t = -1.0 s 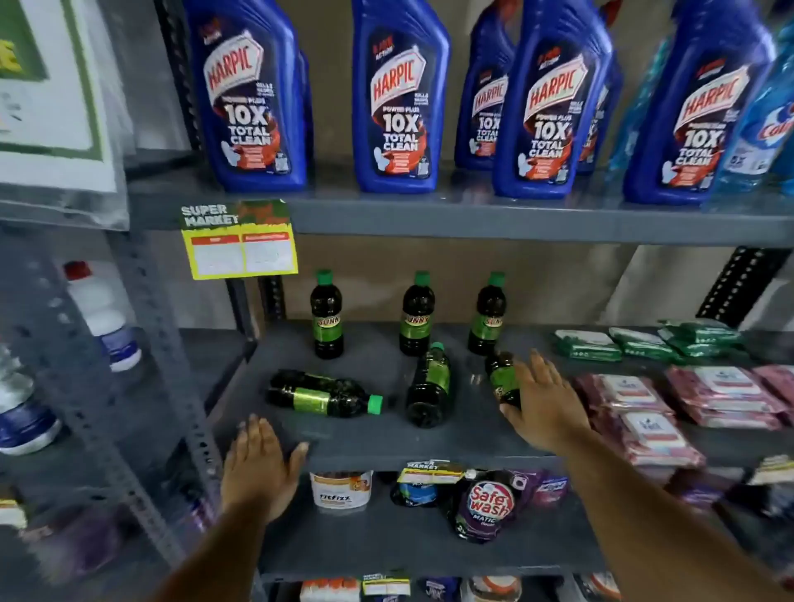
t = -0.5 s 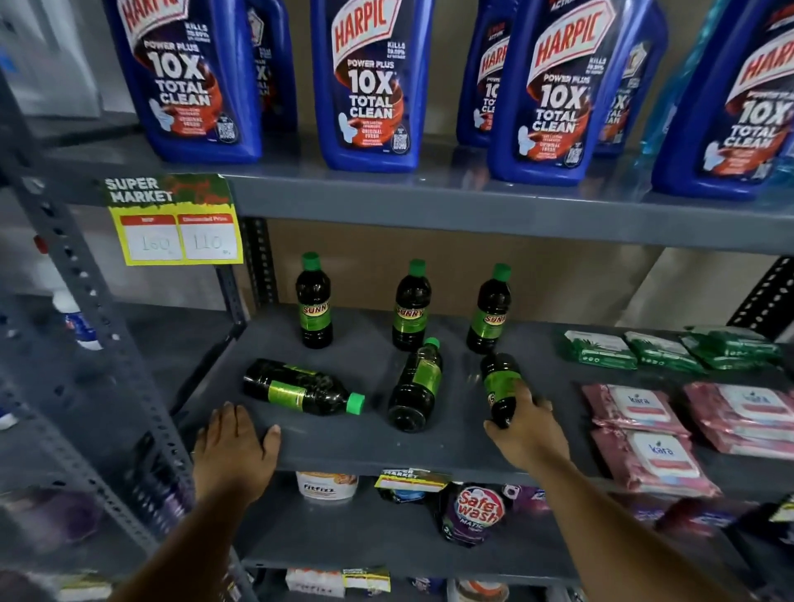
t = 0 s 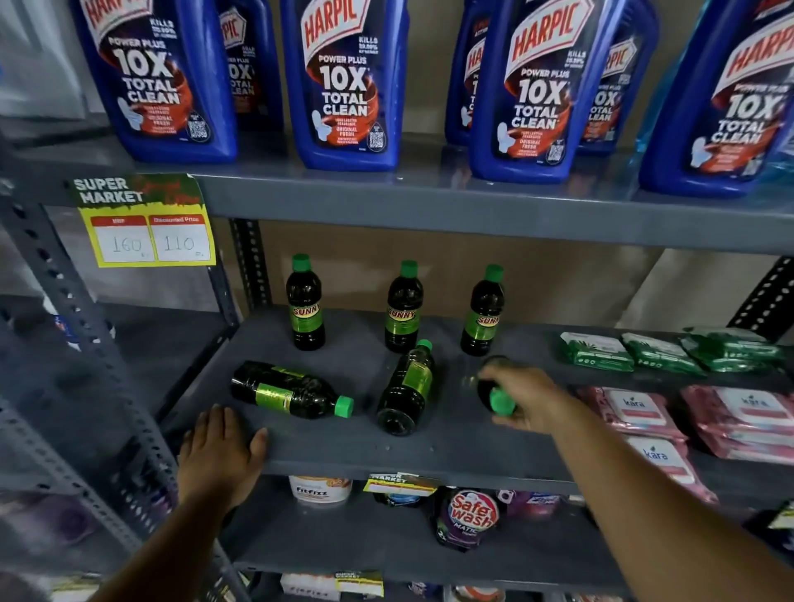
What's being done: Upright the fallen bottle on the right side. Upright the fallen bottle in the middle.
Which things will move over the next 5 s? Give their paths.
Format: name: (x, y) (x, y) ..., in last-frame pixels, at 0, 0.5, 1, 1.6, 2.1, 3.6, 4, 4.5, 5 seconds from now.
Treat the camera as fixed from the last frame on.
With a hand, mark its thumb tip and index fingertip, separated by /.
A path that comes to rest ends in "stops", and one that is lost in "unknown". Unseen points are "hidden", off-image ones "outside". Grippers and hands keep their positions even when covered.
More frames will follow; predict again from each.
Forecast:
dark Sunny bottle with green cap: (494, 386) (502, 359) (507, 355) (506, 354) (500, 356) stops
dark Sunny bottle with green cap: (407, 389) (407, 389) (407, 389) (407, 389) (407, 389) (415, 359) stops
right hand: (476, 373)/(490, 384) (511, 313)/(502, 332) (482, 359)/(510, 346) (479, 366)/(528, 342) (481, 383)/(514, 353) (402, 392)/(419, 345) (393, 385)/(421, 343) (398, 395)/(421, 359) (387, 387)/(435, 352)

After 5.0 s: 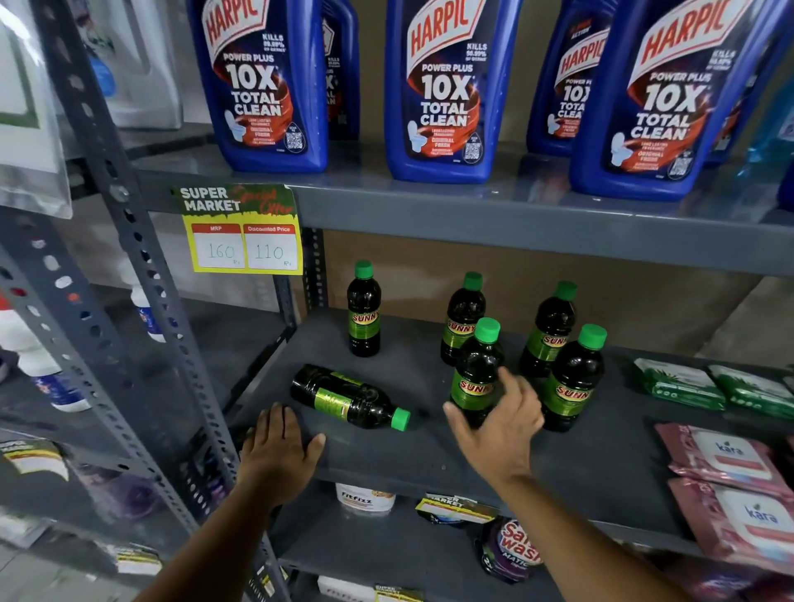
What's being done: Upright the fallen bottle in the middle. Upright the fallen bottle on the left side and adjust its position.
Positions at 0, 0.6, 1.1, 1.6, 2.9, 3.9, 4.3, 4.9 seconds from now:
dark Sunny bottle with green cap: (476, 375) (476, 375) (476, 375) (476, 375) (476, 375) (472, 385) (462, 415) (460, 419)
dark Sunny bottle with green cap: (346, 398) (343, 392) (351, 371) (356, 368) (337, 409) stops
right hand: (446, 404)/(498, 371) (384, 414)/(386, 389) (338, 358)/(349, 305) (345, 397)/(363, 352) (330, 454)/(361, 392) (445, 428)/(479, 388) (434, 464)/(463, 421) (534, 408)/(610, 393)

